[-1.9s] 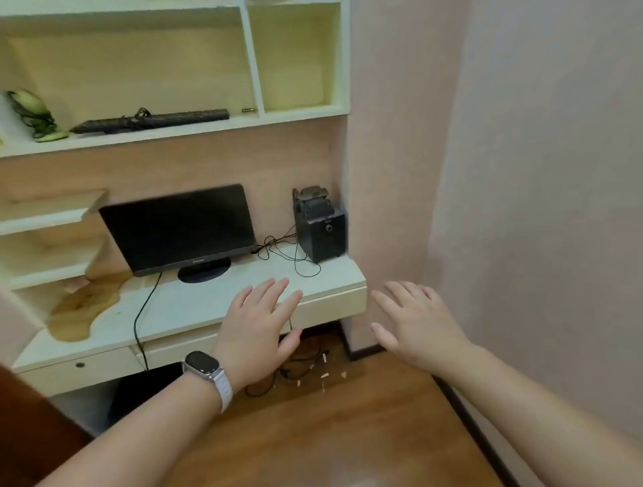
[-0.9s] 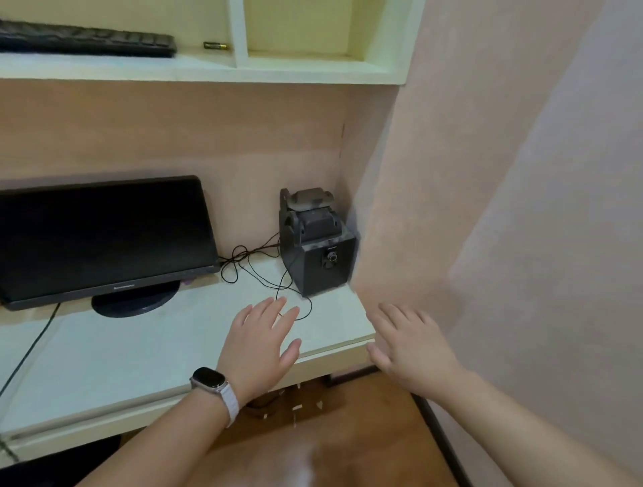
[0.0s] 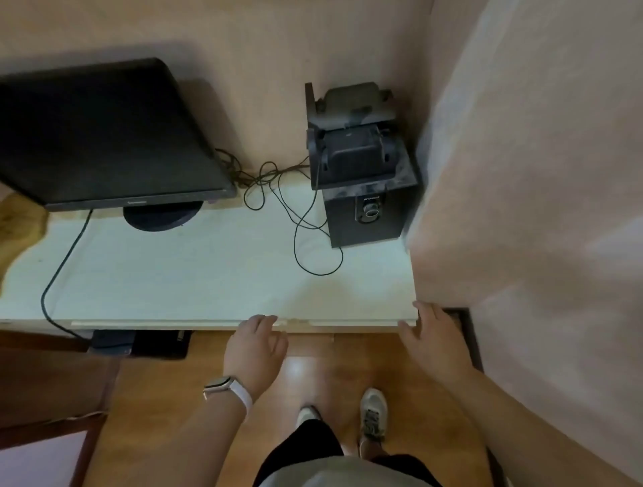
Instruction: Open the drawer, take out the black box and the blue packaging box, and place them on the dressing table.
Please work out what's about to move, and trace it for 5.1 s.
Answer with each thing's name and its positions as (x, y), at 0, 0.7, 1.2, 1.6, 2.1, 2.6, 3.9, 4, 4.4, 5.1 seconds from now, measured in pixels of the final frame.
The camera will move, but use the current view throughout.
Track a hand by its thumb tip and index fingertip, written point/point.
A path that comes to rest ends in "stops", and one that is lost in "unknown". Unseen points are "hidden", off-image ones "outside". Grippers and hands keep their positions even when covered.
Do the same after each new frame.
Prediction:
white wooden drawer: (344, 327) (342, 326) (341, 327) (340, 346) (341, 370) (340, 379) stops
black box (outer sleeve): hidden hidden hidden (320, 347) (320, 347) (320, 347) (321, 351) (323, 349) (323, 360) (259, 403)
light blue packaging box: hidden hidden hidden (353, 333) (353, 333) (353, 333) (340, 339) (343, 337) (361, 345) (310, 383)
left hand: (282, 334)/(274, 324) (288, 322)/(266, 324) (287, 324)/(270, 326) (287, 359)/(267, 356) (284, 397)/(269, 394) (283, 393)/(272, 383) (332, 364)/(315, 355) (332, 360)/(323, 359) (329, 367)/(321, 364) (265, 409)/(252, 409)
right hand: (398, 320)/(411, 303) (393, 322)/(403, 321) (396, 325)/(406, 321) (400, 363)/(411, 362) (404, 406)/(418, 407) (401, 396)/(410, 386) (351, 354)/(351, 344) (353, 354)/(355, 344) (365, 358)/(367, 345) (317, 373)/(317, 358)

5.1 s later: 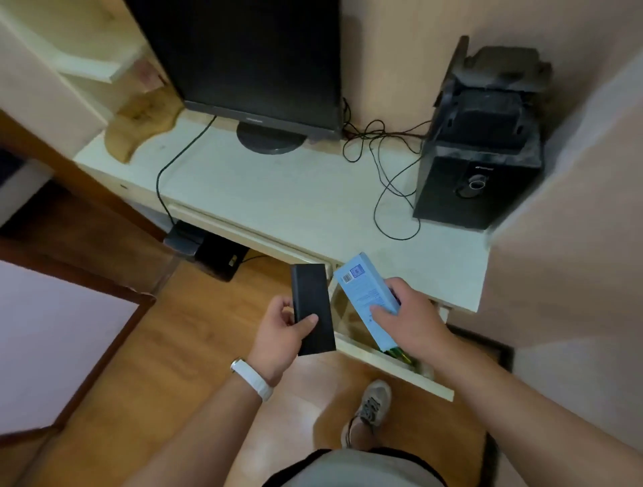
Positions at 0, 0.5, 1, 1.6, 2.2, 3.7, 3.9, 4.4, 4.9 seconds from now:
black box (outer sleeve): (312, 308) outside outside hidden hidden hidden hidden hidden hidden
light blue packaging box: (372, 300) (119, 466) outside outside hidden hidden hidden hidden outside
left hand: (313, 318)/(302, 313) outside outside unknown
right hand: (372, 305)/(376, 293) (141, 451)/(141, 429) outside outside unknown

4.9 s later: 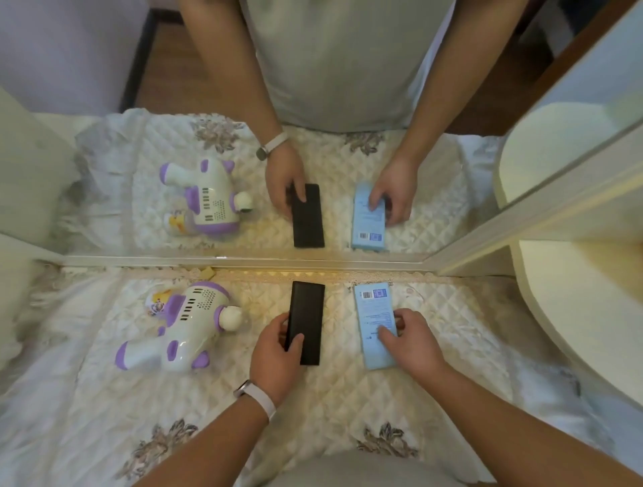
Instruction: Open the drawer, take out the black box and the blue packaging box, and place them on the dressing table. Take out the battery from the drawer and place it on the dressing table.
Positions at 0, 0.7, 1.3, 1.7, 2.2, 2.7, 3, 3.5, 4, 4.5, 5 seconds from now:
left hand: (300, 335)/(293, 313) (306, 372)/(290, 326) outside unknown
right hand: (379, 327)/(388, 318) (404, 335)/(402, 297) outside/(258, 479) outside unknown

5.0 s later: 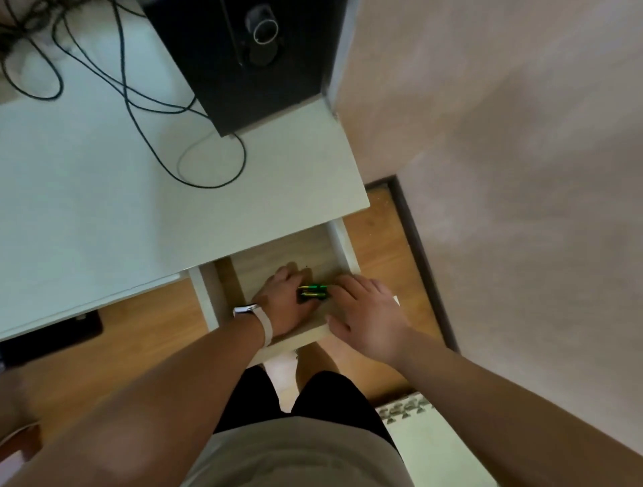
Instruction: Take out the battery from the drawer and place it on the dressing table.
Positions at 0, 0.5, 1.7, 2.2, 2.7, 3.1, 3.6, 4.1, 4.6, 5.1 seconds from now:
pair of green and yellow batteries: (310, 295) (306, 300) (245, 303) (240, 298) (230, 267) (180, 276) (246, 478) outside outside outside
pair of green and yellow batteries: (320, 287) (320, 287) hidden (306, 302) (301, 288) (282, 315) outside outside outside outside
left hand: (318, 299)/(308, 269) (301, 302)/(298, 301) (242, 311)/(247, 303) (240, 306)/(244, 298) (231, 278)/(239, 270) (183, 285)/(187, 286) (239, 486)/(262, 486) outside outside outside
right hand: (331, 314)/(334, 295) (331, 317)/(333, 296) (307, 299)/(315, 298) (309, 304)/(302, 303) (301, 298)/(295, 297) (266, 343)/(264, 349) outside outside outside outside

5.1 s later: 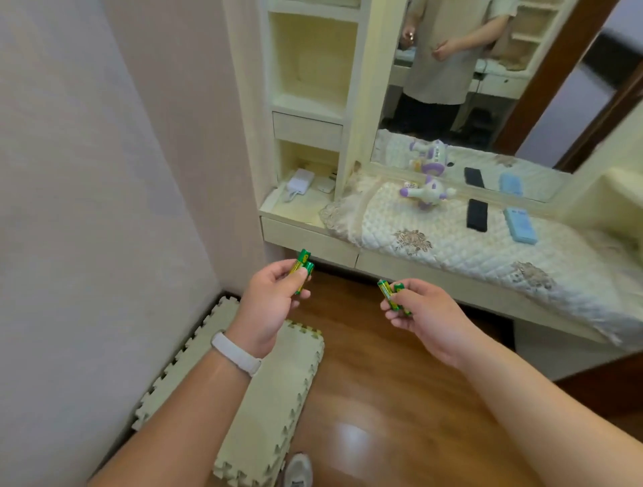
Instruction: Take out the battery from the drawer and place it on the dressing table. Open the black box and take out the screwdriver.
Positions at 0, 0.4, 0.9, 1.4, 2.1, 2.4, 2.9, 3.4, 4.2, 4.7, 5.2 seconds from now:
black box (outer sleeve): (477, 215) (477, 215) (477, 215) (477, 215) (477, 215) (477, 215) (477, 215) (478, 215) (512, 166) (558, 115) (576, 127)
pair of green and yellow batteries: (301, 269) (377, 238) (481, 213) (502, 202) (473, 223) (472, 230) (476, 235) stops
pair of green and yellow batteries: (393, 297) (453, 270) (544, 235) (552, 218) (506, 226) (495, 232) (491, 236) stops
left hand: (300, 271)/(305, 263) (376, 238)/(381, 235) (480, 213)/(481, 213) (500, 203)/(502, 205) (473, 227)/(475, 230) (473, 234)/(475, 234) (469, 232)/(467, 233) (478, 212)/(469, 213) (513, 144)/(514, 158) (584, 66)/(549, 105) (572, 94)/(570, 98)
right hand: (393, 299)/(382, 296) (451, 275)/(444, 271) (540, 239)/(533, 237) (549, 222)/(542, 221) (505, 233)/(502, 233) (492, 236)/(492, 237) (495, 237)/(492, 238) (488, 214)/(489, 217) (521, 153)/(515, 162) (567, 105)/(560, 110) (584, 114)/(581, 99)

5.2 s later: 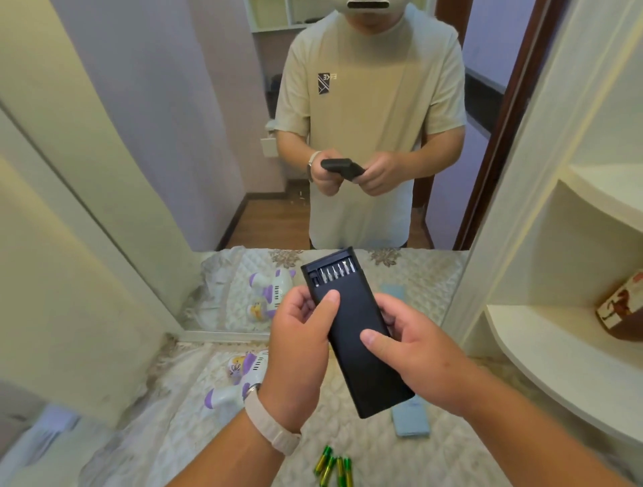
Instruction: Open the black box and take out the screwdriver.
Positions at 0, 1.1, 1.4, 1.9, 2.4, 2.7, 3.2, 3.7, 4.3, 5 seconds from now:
black box (outer sleeve): (364, 343) (364, 321) (364, 324) (383, 339) (395, 371) (405, 373) (347, 362) (347, 374) (372, 370) hidden
black screwdriver bit tray: (332, 270) (308, 264) (292, 269) (314, 273) (325, 298) (310, 317) (300, 337) (302, 351) (338, 355) (368, 329)
left hand: (332, 292)/(337, 291) (298, 271)/(315, 268) (271, 260)/(287, 260) (327, 290)/(322, 270) (331, 314)/(324, 291) (312, 327)/(306, 305) (298, 345)/(297, 328) (299, 358)/(299, 345) (331, 365)/(335, 344) (366, 338)/(366, 300)
right hand: (360, 332)/(346, 303) (390, 336)/(399, 351) (389, 336)/(399, 349) (389, 343)/(392, 347) (405, 371)/(404, 374) (413, 373)/(415, 377) (359, 366)/(352, 364) (353, 386)/(353, 377) (369, 339)/(361, 332) (379, 315)/(367, 302)

